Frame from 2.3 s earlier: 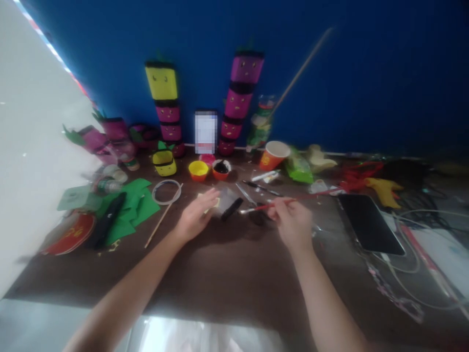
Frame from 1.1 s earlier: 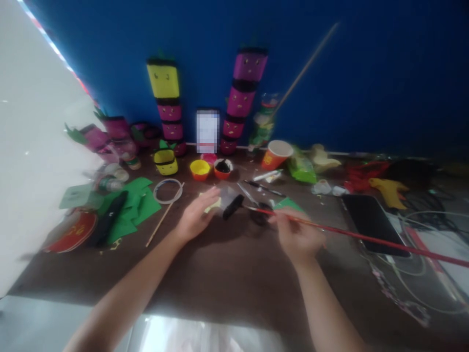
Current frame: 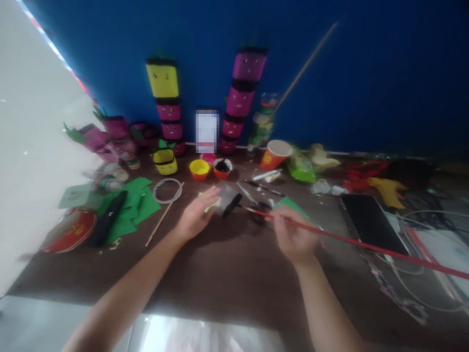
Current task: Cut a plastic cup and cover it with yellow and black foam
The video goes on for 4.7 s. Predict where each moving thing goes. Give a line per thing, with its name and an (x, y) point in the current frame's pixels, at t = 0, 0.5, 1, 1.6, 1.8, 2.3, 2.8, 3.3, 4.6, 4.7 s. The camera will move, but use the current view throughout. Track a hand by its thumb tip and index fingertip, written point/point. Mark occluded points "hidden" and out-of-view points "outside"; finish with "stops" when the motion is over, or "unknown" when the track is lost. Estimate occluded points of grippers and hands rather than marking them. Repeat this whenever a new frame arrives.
clear plastic cup with black rim: (226, 200) (214, 179) (224, 188) (231, 196) (231, 197) (234, 197) (220, 184) (224, 196) stops
red paintbrush: (289, 221) (319, 210) (306, 205) (302, 202) (299, 202) (299, 202) (297, 202) (300, 200) stops
left hand: (215, 208)/(222, 198) (210, 185)/(203, 173) (219, 194)/(217, 185) (232, 210)/(226, 186) (231, 208)/(229, 189) (231, 209)/(228, 191) (223, 198)/(211, 185) (223, 207)/(216, 190) (222, 202)/(215, 186) (222, 203)/(215, 187)
right hand: (274, 216)/(270, 216) (313, 201)/(310, 205) (302, 198)/(300, 202) (302, 199)/(301, 202) (303, 199)/(302, 202) (302, 199)/(302, 201) (300, 197)/(300, 199) (302, 195)/(302, 198) (296, 194)/(298, 197) (296, 194)/(298, 196)

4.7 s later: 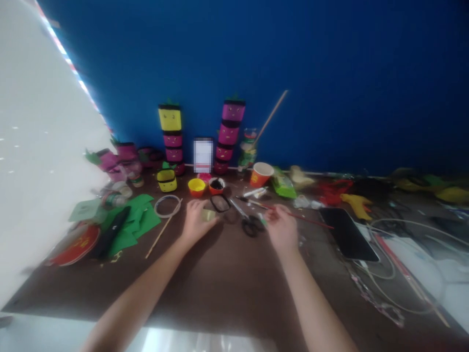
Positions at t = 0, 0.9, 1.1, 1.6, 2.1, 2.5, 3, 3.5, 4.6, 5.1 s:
red paintbrush: (281, 212) (316, 180) (299, 161) (281, 149) (280, 149) (282, 148) (284, 149) (294, 154) (280, 152) (280, 151)
right hand: (275, 205)/(278, 208) (301, 169)/(299, 174) (286, 161)/(286, 168) (273, 150)/(274, 159) (273, 148)/(275, 157) (273, 148)/(275, 156) (274, 149)/(275, 155) (285, 158)/(285, 159) (271, 154)/(274, 162) (272, 150)/(274, 159)

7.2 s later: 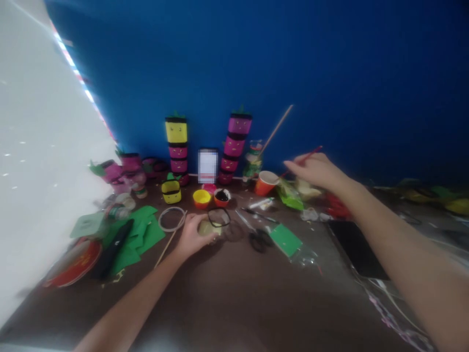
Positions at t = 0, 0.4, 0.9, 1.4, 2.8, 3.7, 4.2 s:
red paintbrush: (300, 161) (292, 164) (295, 164) (303, 158) (293, 162) (293, 168) (309, 169)
right hand: (285, 162)/(296, 173) (277, 163)/(279, 172) (281, 164)/(282, 172) (291, 163)/(290, 164) (278, 166)/(293, 178) (279, 165)/(283, 177) (295, 171)/(296, 171)

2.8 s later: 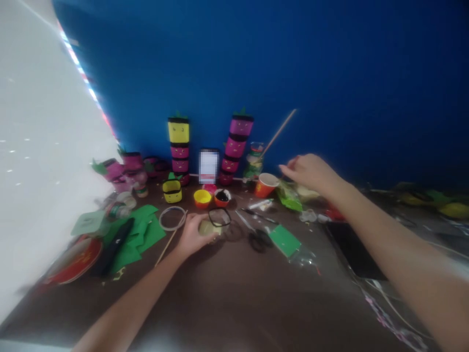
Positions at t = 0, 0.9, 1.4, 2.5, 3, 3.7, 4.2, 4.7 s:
red paintbrush: (293, 164) (293, 170) (309, 171) (301, 178) (298, 182) (316, 202) (309, 229) (316, 208)
right hand: (279, 167)/(293, 179) (280, 166)/(283, 178) (295, 172)/(296, 173) unknown

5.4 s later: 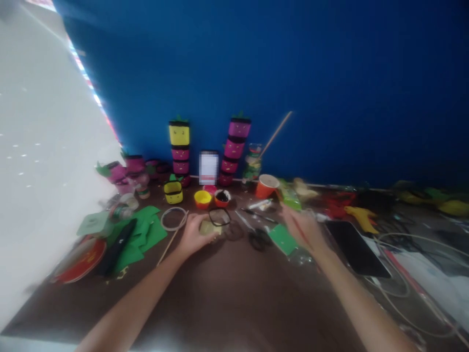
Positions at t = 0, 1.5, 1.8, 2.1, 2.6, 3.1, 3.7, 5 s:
clear plastic cup with black rim: (215, 222) (213, 219) (210, 219) (201, 214) (181, 207) (181, 207) (182, 206) (196, 209)
red paintbrush: (297, 225) (276, 225) (275, 226) (273, 226) (269, 230) (241, 200) (231, 194) (251, 247)
left hand: (215, 233)/(209, 218) (212, 229)/(205, 214) (209, 228)/(202, 212) (204, 223)/(192, 210) (190, 211)/(178, 208) (189, 209)/(177, 206) (190, 208)/(178, 205) (203, 217)/(194, 210)
right hand: (294, 212)/(284, 205) (284, 231)/(279, 222) (281, 230)/(277, 226) (282, 230)/(279, 227) (272, 229)/(267, 227) (234, 197)/(232, 197) (217, 194)/(213, 197) (239, 238)/(241, 241)

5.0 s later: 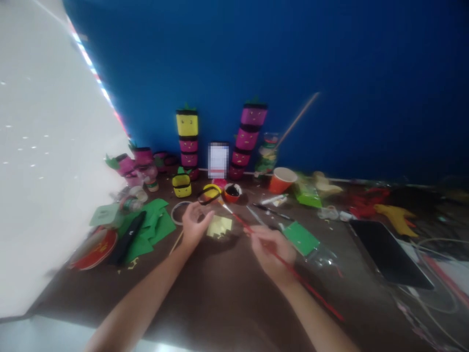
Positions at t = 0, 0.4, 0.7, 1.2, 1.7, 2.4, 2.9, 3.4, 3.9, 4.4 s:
clear plastic cup with black rim: (205, 203) (205, 204) (204, 205) (192, 201) (188, 199) (189, 199) (189, 200) (190, 200) (191, 200) (196, 202)
red paintbrush: (265, 246) (263, 247) (261, 247) (265, 233) (249, 191) (243, 183) (247, 177) (252, 180) (250, 174) (274, 203)
small orange cup of yellow paint: (212, 193) (212, 193) (212, 193) (212, 193) (212, 193) (212, 193) (219, 202) stops
left hand: (212, 212)/(202, 204) (212, 213)/(203, 206) (211, 212)/(202, 207) (202, 204)/(190, 202) (198, 202)/(186, 201) (198, 202)/(186, 201) (198, 203)/(187, 202) (199, 203)/(187, 202) (199, 203)/(188, 201) (205, 204)/(195, 204)
right hand: (252, 236)/(254, 239) (249, 237)/(251, 239) (248, 237)/(249, 240) (251, 222)/(252, 223) (227, 188)/(228, 194) (225, 184)/(225, 190) (233, 190)/(233, 195) (235, 191)/(234, 196) (231, 183)/(233, 191) (262, 198)/(260, 201)

